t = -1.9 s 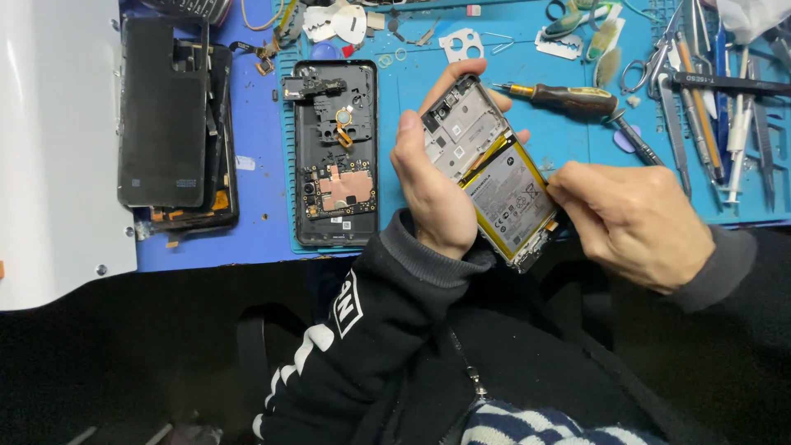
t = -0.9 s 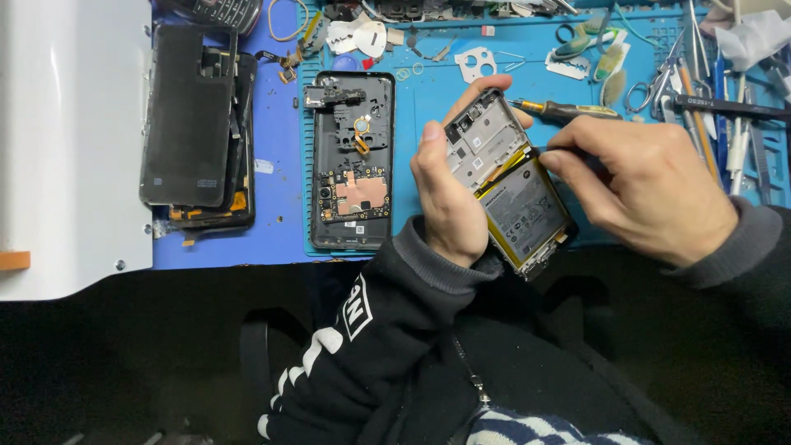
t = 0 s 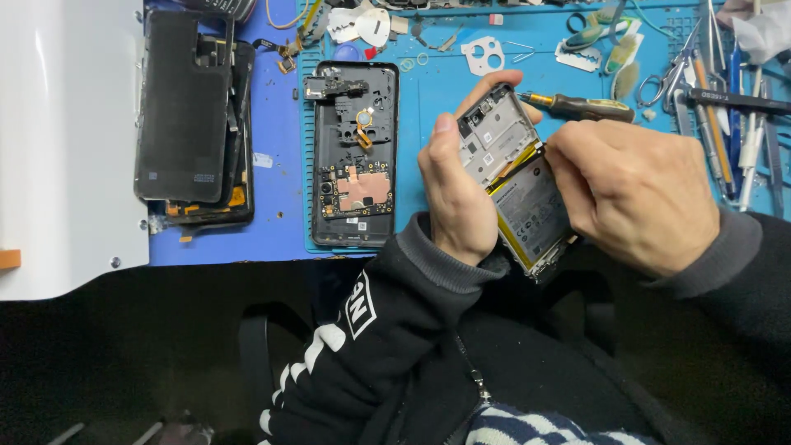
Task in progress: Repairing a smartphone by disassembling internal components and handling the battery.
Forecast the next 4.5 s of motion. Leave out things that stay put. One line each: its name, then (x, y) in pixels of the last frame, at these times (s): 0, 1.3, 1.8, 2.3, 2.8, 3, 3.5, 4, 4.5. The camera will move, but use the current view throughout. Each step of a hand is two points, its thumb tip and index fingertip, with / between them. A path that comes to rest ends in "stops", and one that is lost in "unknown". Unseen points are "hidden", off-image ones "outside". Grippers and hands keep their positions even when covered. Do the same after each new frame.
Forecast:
left hand: (434, 116)/(513, 89) (433, 118)/(513, 87) (434, 120)/(515, 90) (433, 121)/(511, 90) (431, 117)/(508, 87) (425, 115)/(503, 75) (428, 118)/(509, 77) (425, 120)/(504, 87) (426, 118)/(504, 84)
right hand: (553, 159)/(562, 156) (581, 212)/(586, 205) (577, 210)/(586, 210) (553, 168)/(556, 166) (544, 157)/(549, 150) (558, 186)/(565, 183) (578, 216)/(577, 211) (552, 180)/(557, 175) (544, 157)/(553, 151)

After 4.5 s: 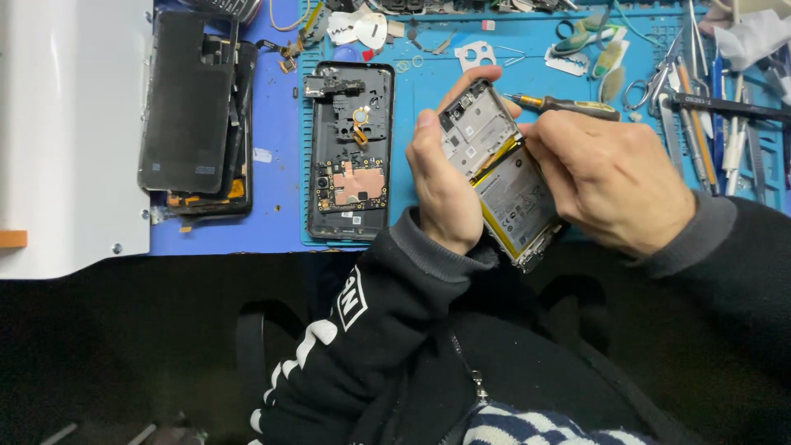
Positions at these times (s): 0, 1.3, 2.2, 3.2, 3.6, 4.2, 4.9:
right hand: (531, 149)/(539, 144) (570, 213)/(574, 209) (566, 208)/(572, 205) (561, 198)/(567, 198) (562, 198)/(567, 200) (533, 140)/(544, 148) (537, 139)/(554, 156)

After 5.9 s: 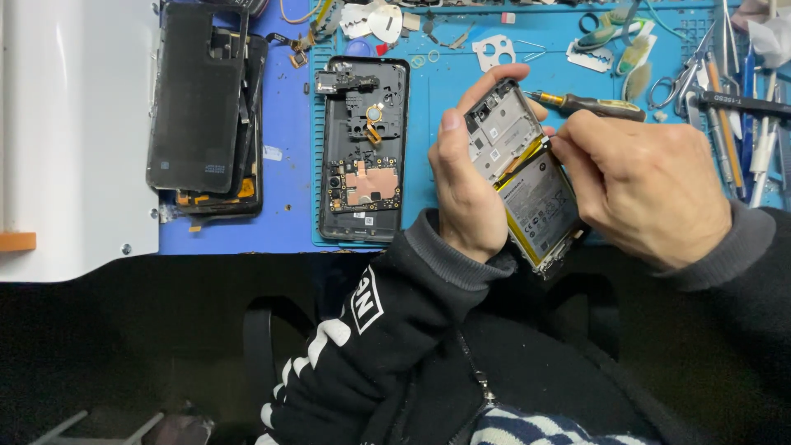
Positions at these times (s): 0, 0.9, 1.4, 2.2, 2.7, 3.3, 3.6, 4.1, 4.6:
right hand: (554, 148)/(575, 151) (562, 142)/(570, 135) (562, 144)/(567, 139) (576, 173)/(583, 175) (588, 218)/(596, 218) (579, 207)/(596, 203) (586, 206)/(596, 185) (590, 220)/(599, 207) (583, 209)/(590, 202)

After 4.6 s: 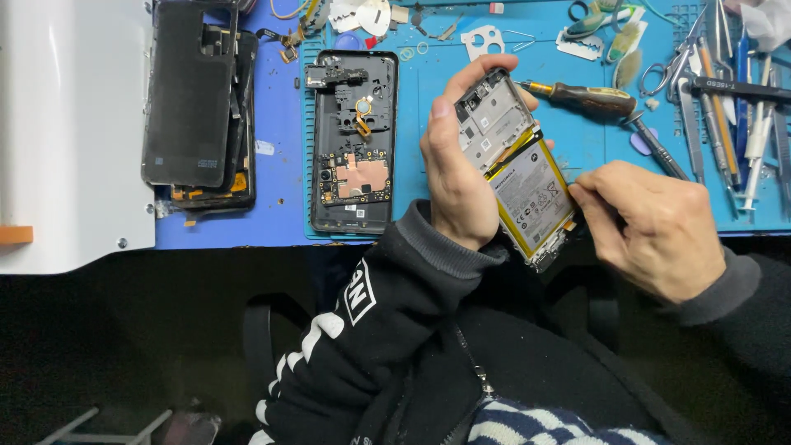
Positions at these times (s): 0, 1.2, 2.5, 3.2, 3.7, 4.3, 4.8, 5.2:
right hand: (576, 196)/(582, 189) (578, 199)/(582, 199) (582, 195)/(589, 193) (575, 187)/(582, 189) (583, 202)/(595, 206) (590, 212)/(590, 191) (579, 200)/(584, 190) (574, 194)/(579, 188)

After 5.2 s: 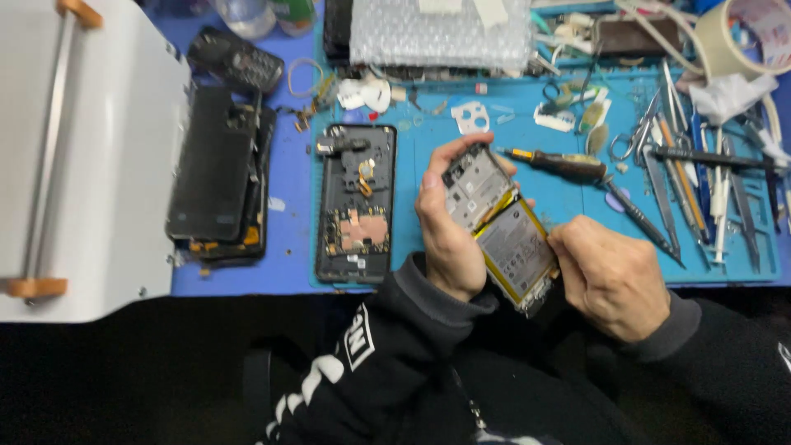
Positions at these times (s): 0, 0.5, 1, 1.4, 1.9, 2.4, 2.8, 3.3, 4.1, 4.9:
right hand: (557, 248)/(560, 244) (556, 249)/(556, 247) (560, 252)/(570, 250) (563, 260)/(578, 254) (560, 250)/(568, 251) (550, 232)/(552, 233) (553, 244)/(559, 240) (553, 249)/(557, 243) (544, 227)/(552, 216) (550, 244)/(558, 244)

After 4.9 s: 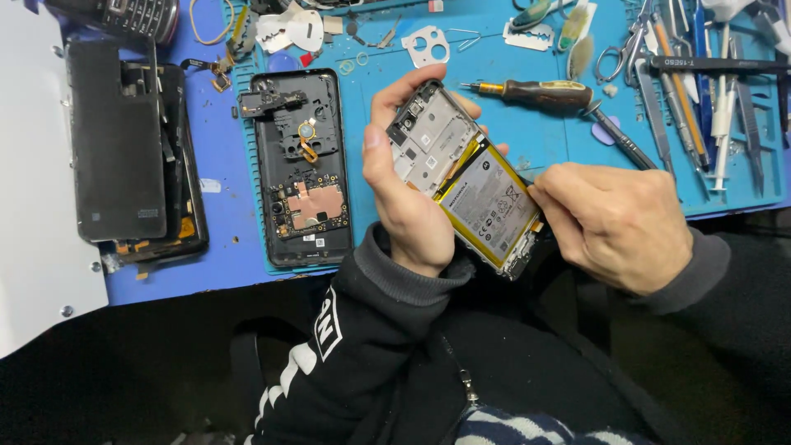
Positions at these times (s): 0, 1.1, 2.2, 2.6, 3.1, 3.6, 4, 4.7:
opened smartphone frame with yellow-edged battery: (467, 178) (460, 181) (460, 190) (452, 181) (459, 184) (452, 186) (454, 185) (458, 185)
right hand: (534, 197)/(543, 196) (519, 187)/(532, 185) (510, 178)/(518, 180) (517, 186)/(528, 192) (498, 158)/(502, 154) (521, 193)/(526, 192) (499, 152)/(501, 151) (518, 186)/(539, 188)

